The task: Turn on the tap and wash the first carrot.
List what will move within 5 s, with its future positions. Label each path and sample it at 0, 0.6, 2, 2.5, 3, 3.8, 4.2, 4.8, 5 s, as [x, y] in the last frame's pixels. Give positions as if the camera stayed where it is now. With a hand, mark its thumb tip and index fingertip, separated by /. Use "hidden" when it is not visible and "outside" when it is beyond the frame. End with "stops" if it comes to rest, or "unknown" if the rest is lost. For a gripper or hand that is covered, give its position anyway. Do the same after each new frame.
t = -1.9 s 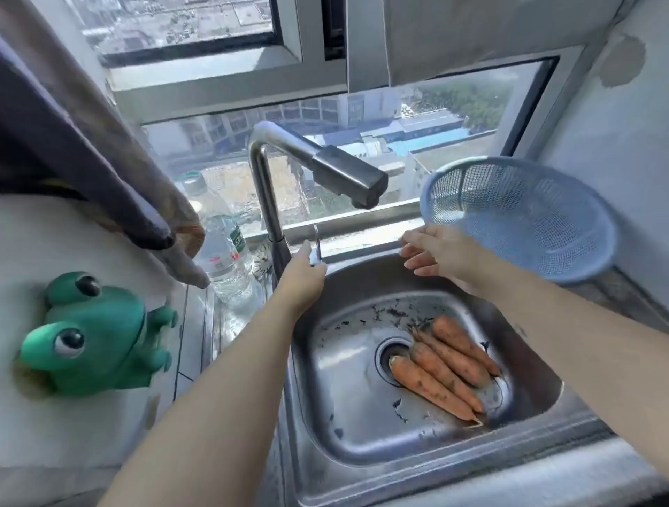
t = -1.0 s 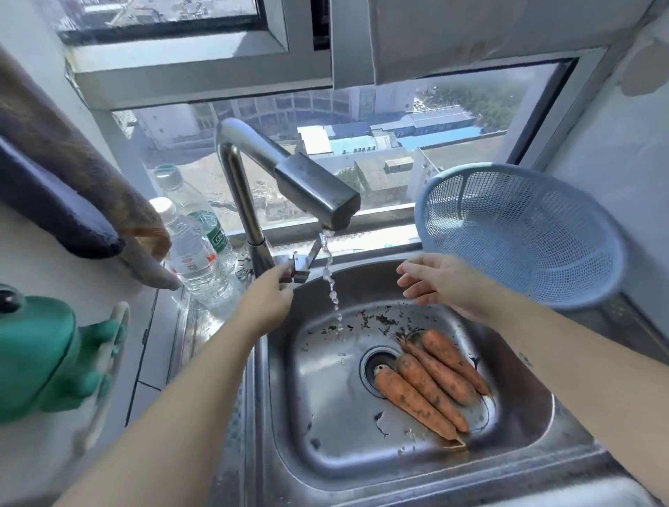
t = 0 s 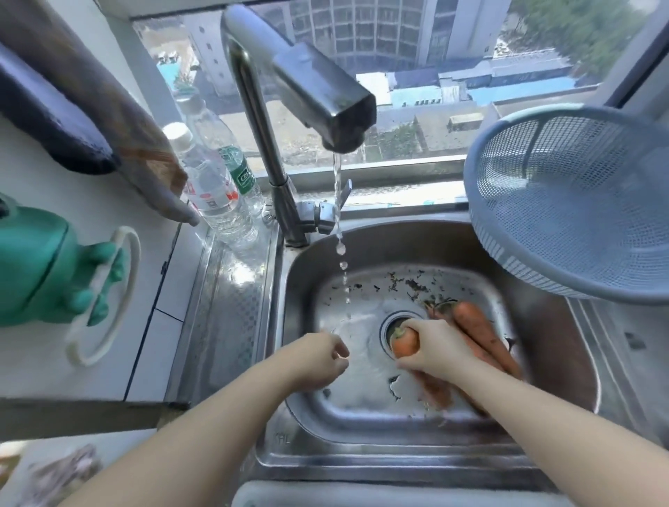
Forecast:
large orange carrot: [422, 368] [345, 339] [307, 349] [321, 349] [344, 331] [359, 310] stops
left hand: [346, 356]/[348, 349] [380, 332]/[378, 333] [336, 303]/[358, 335] [358, 333]/[337, 337] [354, 277]/[378, 317] [362, 282]/[382, 303] [361, 282]/[384, 301] [365, 270]/[388, 304] [360, 280]/[388, 302]
right hand: [393, 360]/[401, 340] [332, 281]/[342, 278] [322, 285]/[315, 292] [329, 280]/[330, 286] [358, 270]/[360, 268] [371, 249]/[378, 243] [367, 247]/[376, 241] [354, 245]/[364, 238] [358, 244]/[366, 237]

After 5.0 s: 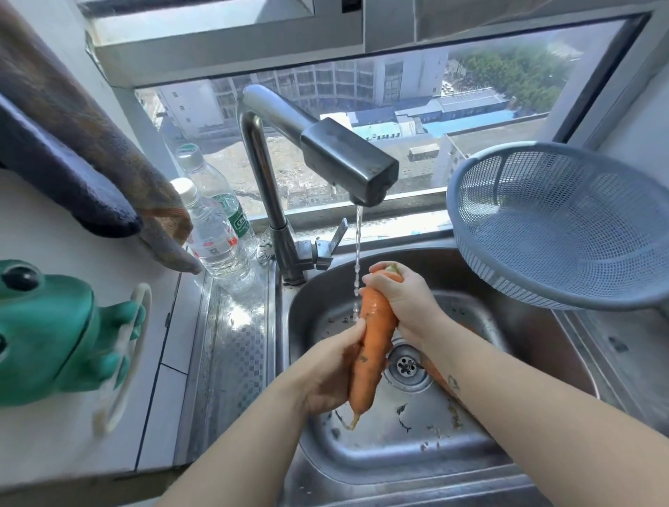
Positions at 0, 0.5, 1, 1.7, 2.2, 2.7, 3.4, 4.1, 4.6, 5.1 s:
large orange carrot: [372, 343] [362, 336] [371, 326] [389, 312] [397, 320] [380, 343] [371, 336] [379, 342] [373, 335] [373, 332]
left hand: [369, 313]/[396, 332] [358, 302]/[386, 325] [388, 341]/[377, 298] [388, 322]/[390, 313] [362, 306]/[376, 320] [367, 295]/[362, 297] [359, 304]/[341, 307] [354, 288]/[358, 298] [365, 316]/[350, 290] [369, 323]/[357, 289]
right hand: [361, 279]/[367, 271] [353, 272]/[360, 265] [379, 267]/[384, 268] [420, 265]/[420, 264] [421, 291]/[420, 292] [373, 367]/[380, 360] [377, 366]/[381, 340] [374, 373]/[383, 367] [376, 373]/[381, 360] [378, 371]/[383, 356]

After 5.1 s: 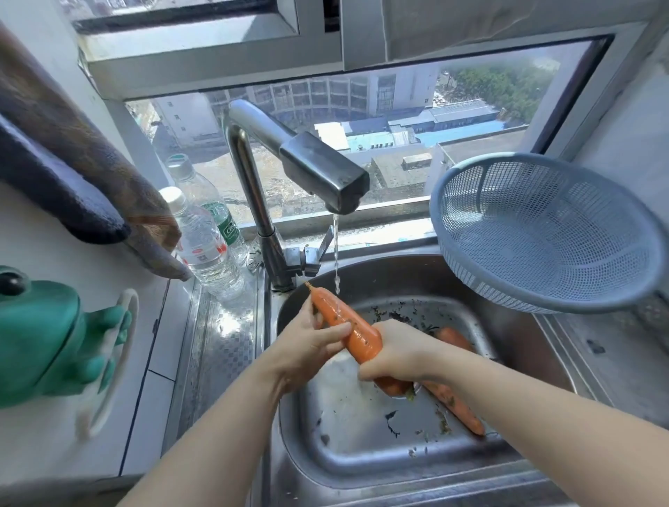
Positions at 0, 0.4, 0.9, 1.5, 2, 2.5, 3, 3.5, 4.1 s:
large orange carrot: [358, 337] [351, 335] [350, 331] [350, 325] [350, 327] [349, 335] [357, 338] [357, 339] [348, 342]
left hand: [354, 327]/[343, 294] [350, 314]/[336, 292] [345, 321]/[336, 283] [342, 316]/[334, 275] [341, 320]/[330, 276] [344, 325]/[326, 279] [343, 314]/[336, 279] [349, 309]/[339, 281] [327, 285]/[323, 275]
right hand: [363, 375]/[368, 360] [352, 372]/[359, 354] [353, 370]/[359, 353] [356, 363]/[361, 348] [354, 367]/[360, 352] [353, 375]/[361, 356] [355, 381]/[356, 362] [357, 381]/[360, 363] [342, 381]/[352, 365]

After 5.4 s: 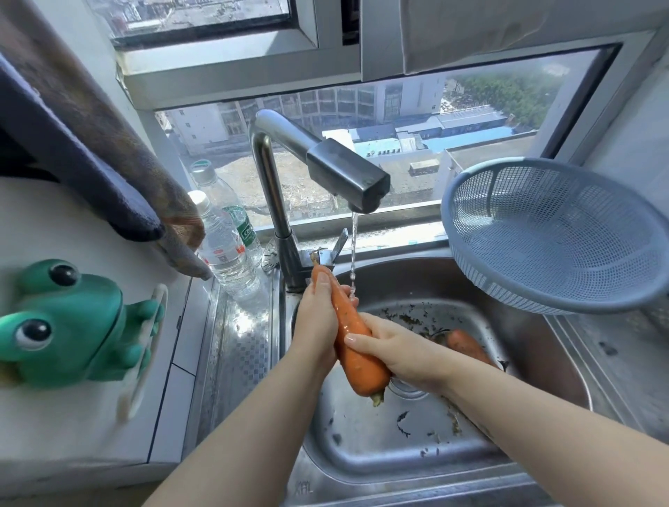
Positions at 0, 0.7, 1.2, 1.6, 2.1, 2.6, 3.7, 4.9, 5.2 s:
large orange carrot: [351, 330] [347, 324] [345, 319] [348, 312] [349, 307] [350, 335] [391, 373] [380, 368] [369, 364]
left hand: [324, 271]/[338, 275] [329, 270]/[349, 285] [320, 269]/[341, 276] [325, 262]/[348, 267] [331, 256]/[353, 264] [332, 285]/[338, 280] [353, 296]/[362, 303] [351, 304]/[354, 310] [335, 326]/[345, 330]
right hand: [339, 337]/[331, 334] [345, 310]/[328, 298] [338, 299]/[327, 320] [340, 320]/[325, 319] [345, 321]/[329, 316] [345, 292]/[328, 331] [370, 384]/[366, 380] [360, 382]/[367, 369] [380, 380]/[379, 358]

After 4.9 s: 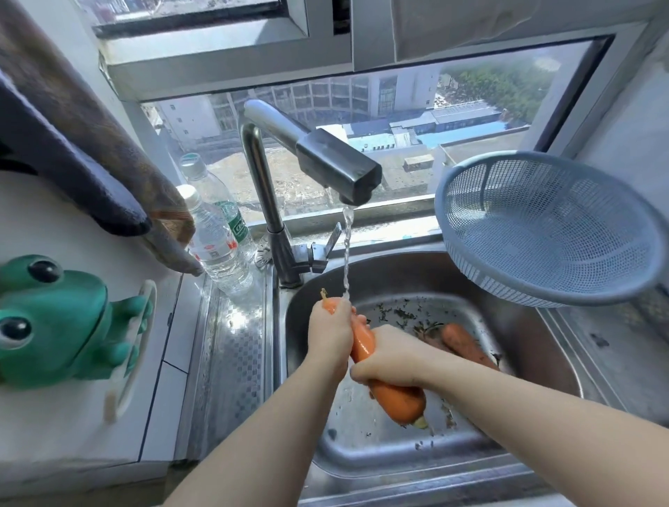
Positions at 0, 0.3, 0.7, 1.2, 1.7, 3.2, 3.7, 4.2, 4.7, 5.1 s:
large orange carrot: [374, 363] [363, 358] [382, 370] [370, 365] [386, 366] [351, 354] [354, 346] [359, 349] [358, 347] [357, 342]
left hand: [345, 299]/[348, 304] [329, 321]/[339, 325] [345, 305]/[348, 316] [349, 319]/[337, 311] [352, 309]/[353, 302] [316, 309]/[315, 305] [318, 295]/[318, 292] stops
right hand: [354, 377]/[361, 364] [374, 375]/[373, 352] [360, 384]/[362, 379] [362, 388]/[371, 370] [368, 381]/[368, 372] [332, 352]/[337, 347] [335, 327]/[325, 332] [344, 334]/[333, 332] [347, 331]/[338, 340] [330, 327]/[347, 344]

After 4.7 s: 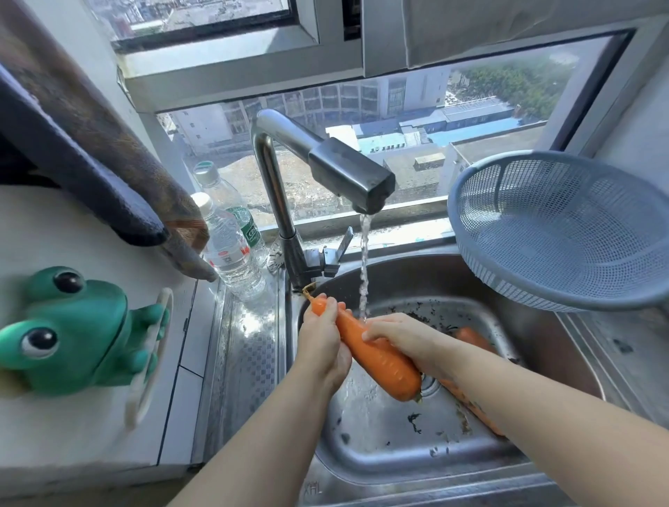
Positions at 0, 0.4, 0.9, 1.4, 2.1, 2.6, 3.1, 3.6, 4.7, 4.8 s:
large orange carrot: [371, 352] [370, 348] [370, 353] [362, 348] [383, 353] [350, 388] [353, 375] [339, 375] [344, 373] [346, 373]
left hand: [334, 297]/[331, 290] [335, 300]/[333, 294] [330, 307]/[332, 306] [318, 301]/[317, 312] [390, 366]/[394, 367] [352, 354]/[369, 397] [358, 345]/[368, 385] [346, 348]/[349, 387] [356, 351]/[351, 389] [357, 352]/[351, 388]
right hand: [360, 337]/[351, 345] [343, 333]/[360, 349] [341, 341]/[358, 361] [373, 332]/[376, 362] [378, 294]/[388, 301] [349, 349]/[352, 320] [356, 320]/[353, 306] [355, 320]/[347, 307] [361, 339]/[352, 321] [359, 335]/[353, 319]

